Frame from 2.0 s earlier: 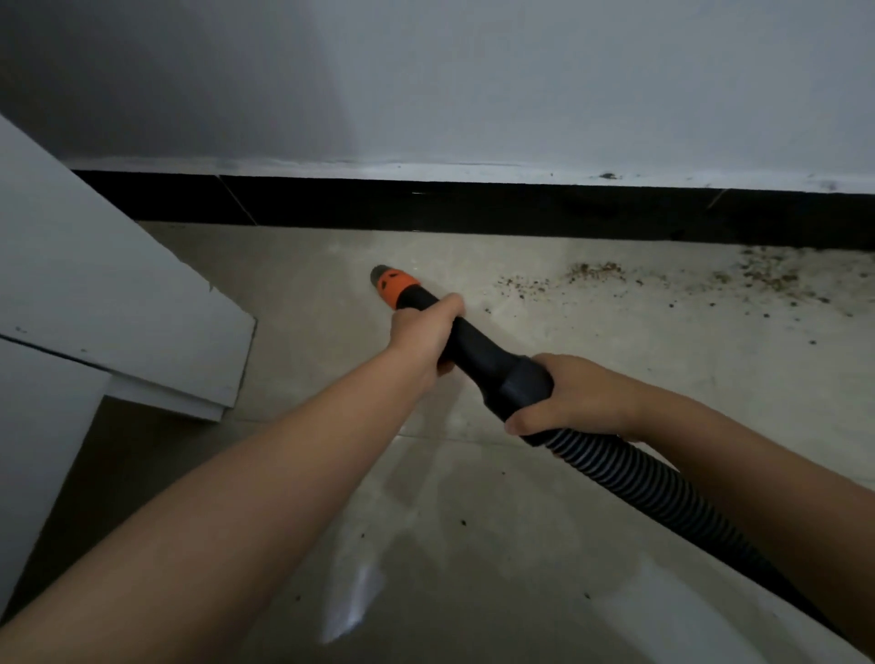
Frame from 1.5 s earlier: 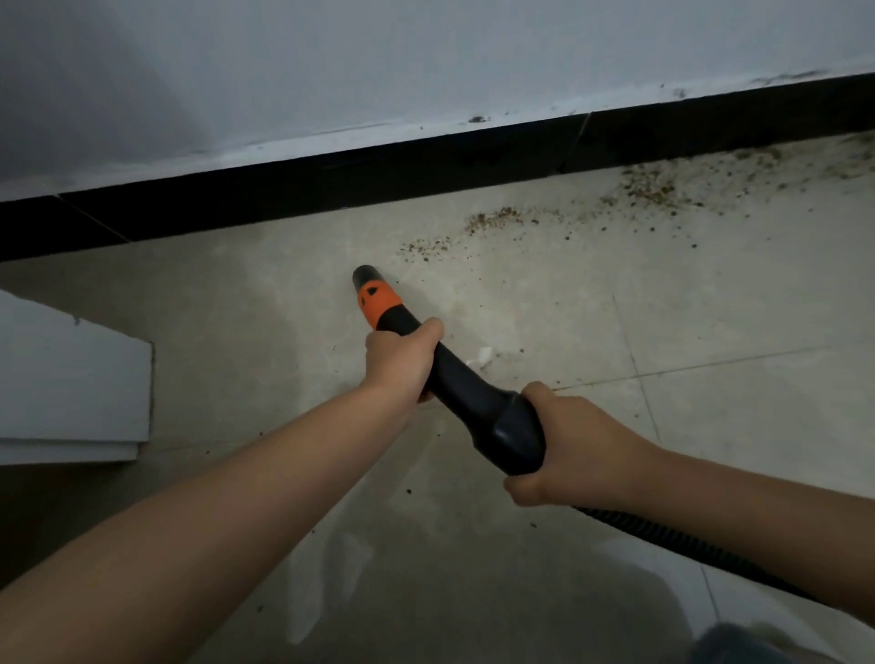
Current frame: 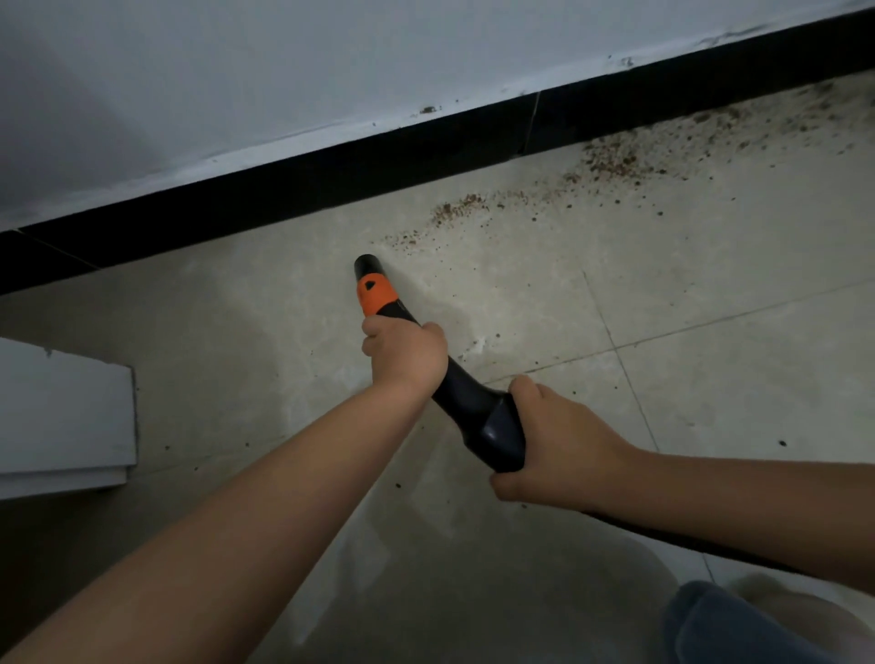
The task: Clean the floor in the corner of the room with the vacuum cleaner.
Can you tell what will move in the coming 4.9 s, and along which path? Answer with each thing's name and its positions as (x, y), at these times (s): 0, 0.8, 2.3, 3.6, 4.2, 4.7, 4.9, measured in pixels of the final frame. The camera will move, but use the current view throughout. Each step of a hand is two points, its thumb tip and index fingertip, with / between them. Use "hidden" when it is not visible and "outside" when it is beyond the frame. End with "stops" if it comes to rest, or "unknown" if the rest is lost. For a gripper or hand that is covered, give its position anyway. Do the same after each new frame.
black vacuum hose with orange nozzle: (465, 397) (452, 405) (399, 374) (552, 385) (560, 363) (514, 336) (525, 321)
left hand: (418, 325)/(372, 322) (419, 324)/(373, 318) (354, 299)/(318, 299) (515, 315)/(457, 309) (529, 292)/(466, 290) (480, 269)/(427, 271) (497, 259)/(454, 268)
right hand: (483, 476)/(501, 414) (462, 477)/(483, 422) (405, 445)/(426, 390) (596, 473)/(584, 432) (598, 461)/(577, 424) (515, 399)/(531, 366) (528, 383)/(548, 352)

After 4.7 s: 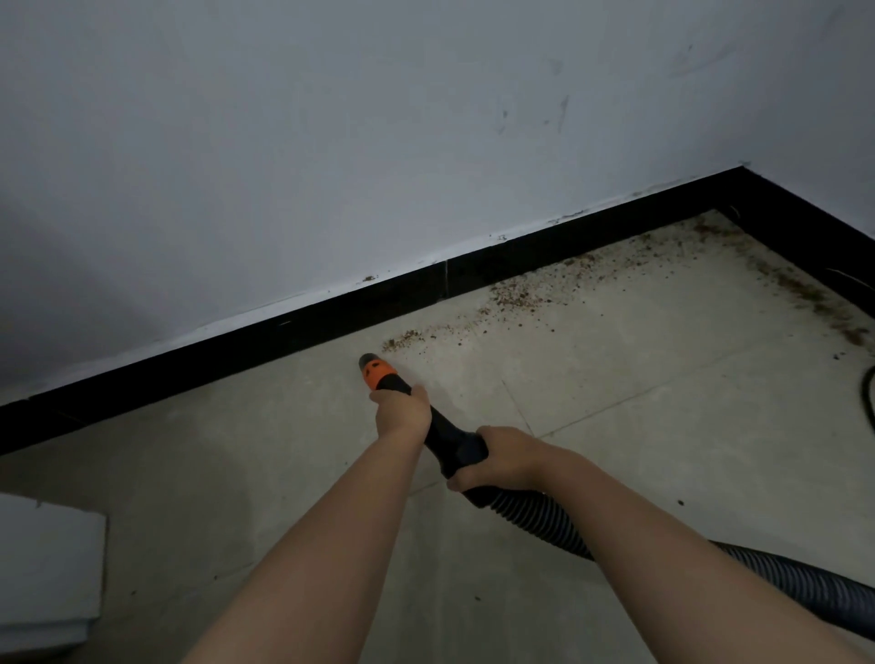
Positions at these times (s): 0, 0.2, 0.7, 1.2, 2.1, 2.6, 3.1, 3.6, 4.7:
black vacuum hose with orange nozzle: (444, 437) (452, 423) (468, 411) (428, 409) (482, 393) (369, 417) (396, 413) (468, 419) (476, 464)
left hand: (413, 387)/(375, 393) (425, 378)/(397, 388) (441, 370)/(435, 380) (402, 363)/(380, 371) (450, 349)/(433, 360) (330, 373)/(309, 377) (367, 364)/(349, 369) (428, 376)/(389, 383) (416, 419)/(384, 434)
right hand: (444, 486)/(459, 459) (454, 471)/(471, 445) (482, 463)/(496, 447) (428, 435)/(460, 427) (490, 424)/(502, 411) (370, 464)/(390, 426) (399, 469)/(417, 429) (486, 476)/(483, 438) (514, 525)/(505, 488)

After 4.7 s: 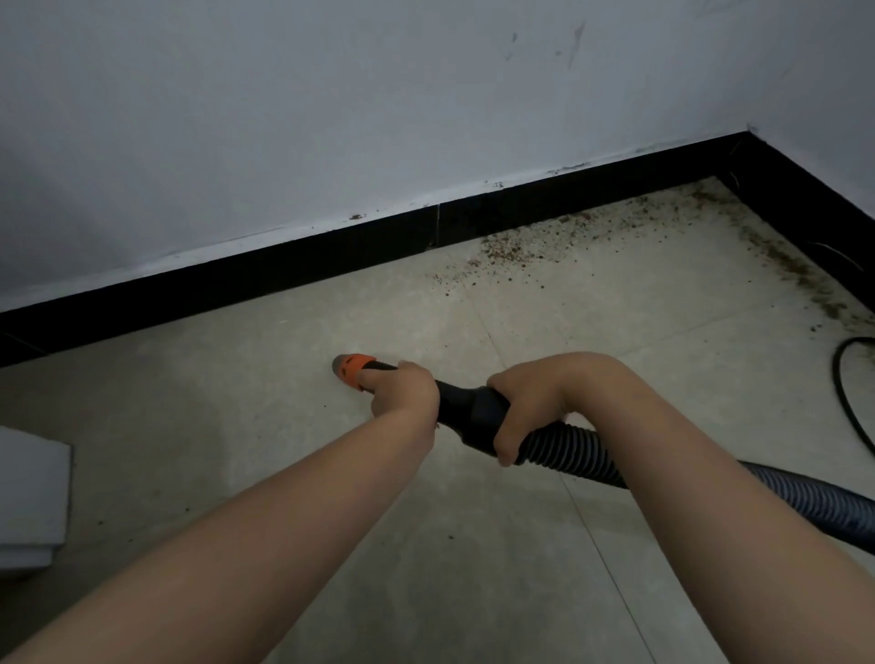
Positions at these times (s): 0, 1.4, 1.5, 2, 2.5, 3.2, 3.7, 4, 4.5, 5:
black vacuum hose with orange nozzle: (458, 408) (327, 368) (321, 364) (255, 387) (309, 369) (411, 389) (524, 452) (587, 464) (631, 421) (555, 406)
left hand: (399, 362)/(366, 377) (301, 324)/(251, 324) (294, 321)/(247, 323) (199, 348)/(157, 358) (266, 341)/(241, 362) (354, 350)/(319, 360) (487, 389)/(438, 386) (558, 399)/(503, 393) (606, 361)/(552, 355) (525, 342)/(476, 331)
right hand: (494, 464)/(486, 430) (337, 423)/(350, 379) (330, 418)/(343, 375) (257, 441)/(270, 392) (329, 413)/(326, 369) (434, 443)/(433, 385) (555, 535)/(560, 468) (620, 550)/(623, 482) (655, 498)/(670, 443) (570, 474)/(579, 422)

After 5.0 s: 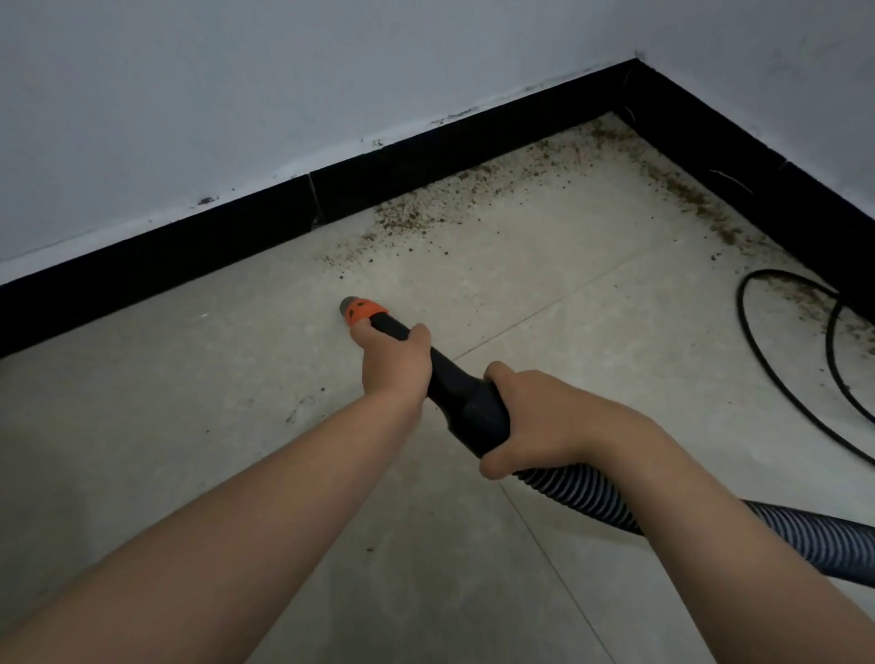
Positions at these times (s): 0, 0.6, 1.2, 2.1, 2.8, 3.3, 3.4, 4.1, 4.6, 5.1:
black vacuum hose with orange nozzle: (454, 390) (492, 305) (445, 352) (396, 344) (441, 324) (370, 363) (356, 357) (416, 326) (403, 302) (421, 322)
left hand: (416, 322)/(364, 317) (454, 252)/(419, 259) (413, 292)/(383, 294) (364, 281)/(335, 282) (414, 260)/(378, 260) (329, 294)/(300, 293) (318, 288)/(288, 285) (383, 259)/(348, 255) (377, 237)/(344, 234) (386, 258)/(349, 256)
right hand: (471, 468)/(478, 406) (513, 368)/(527, 318) (469, 427)/(480, 365) (409, 416)/(425, 361) (446, 395)/(462, 348) (378, 428)/(392, 375) (360, 425)/(375, 372) (416, 391)/(434, 344) (404, 364)/(424, 318) (429, 388)/(446, 338)

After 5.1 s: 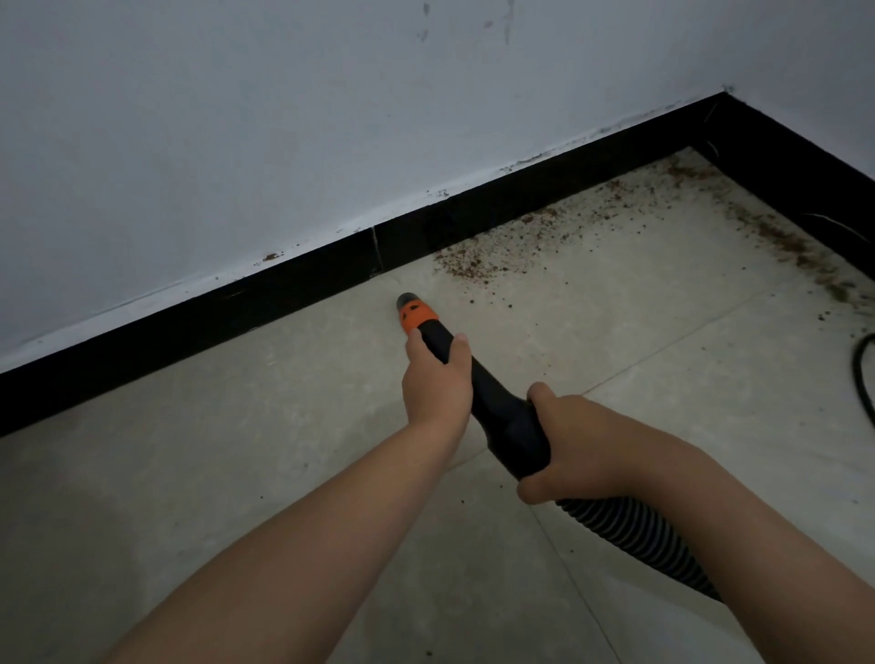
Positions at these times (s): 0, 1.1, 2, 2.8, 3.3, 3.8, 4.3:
black vacuum hose with orange nozzle: (495, 405) (481, 435) (431, 466) (570, 475) (405, 524) (504, 423) (575, 377)
left hand: (456, 329)/(414, 319) (408, 370)/(355, 385) (351, 415)/(311, 429) (469, 419)/(410, 446) (315, 486)/(259, 509) (453, 362)/(398, 349) (564, 328)/(515, 303)
right hand: (506, 489)/(528, 433) (518, 513)/(498, 448) (487, 547)/(465, 484) (683, 577)/(603, 520) (483, 607)/(452, 569) (539, 517)/(547, 448) (607, 464)/(622, 418)

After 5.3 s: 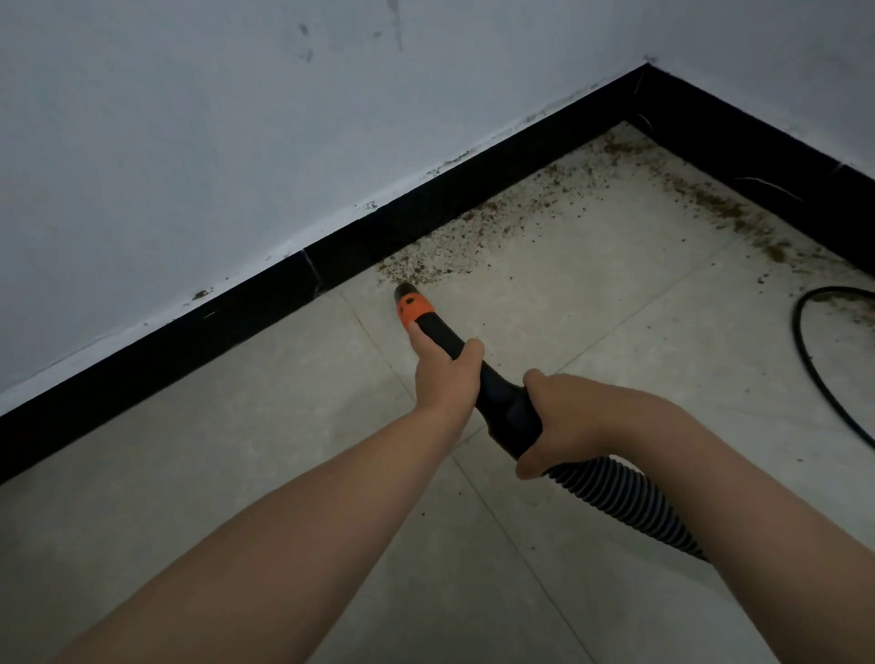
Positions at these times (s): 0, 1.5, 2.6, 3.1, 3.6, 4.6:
black vacuum hose with orange nozzle: (495, 397) (565, 343) (592, 341) (611, 350) (553, 359) (496, 338)
left hand: (475, 339)/(418, 313) (553, 287)/(492, 260) (569, 290)/(506, 269) (584, 300)/(527, 275) (525, 303)/(461, 285) (482, 290)/(423, 271)
right hand: (506, 471)/(522, 413) (559, 404)/(581, 362) (601, 413)/(624, 362) (624, 427)/(653, 374) (566, 425)/(581, 371) (502, 405)/(522, 357)

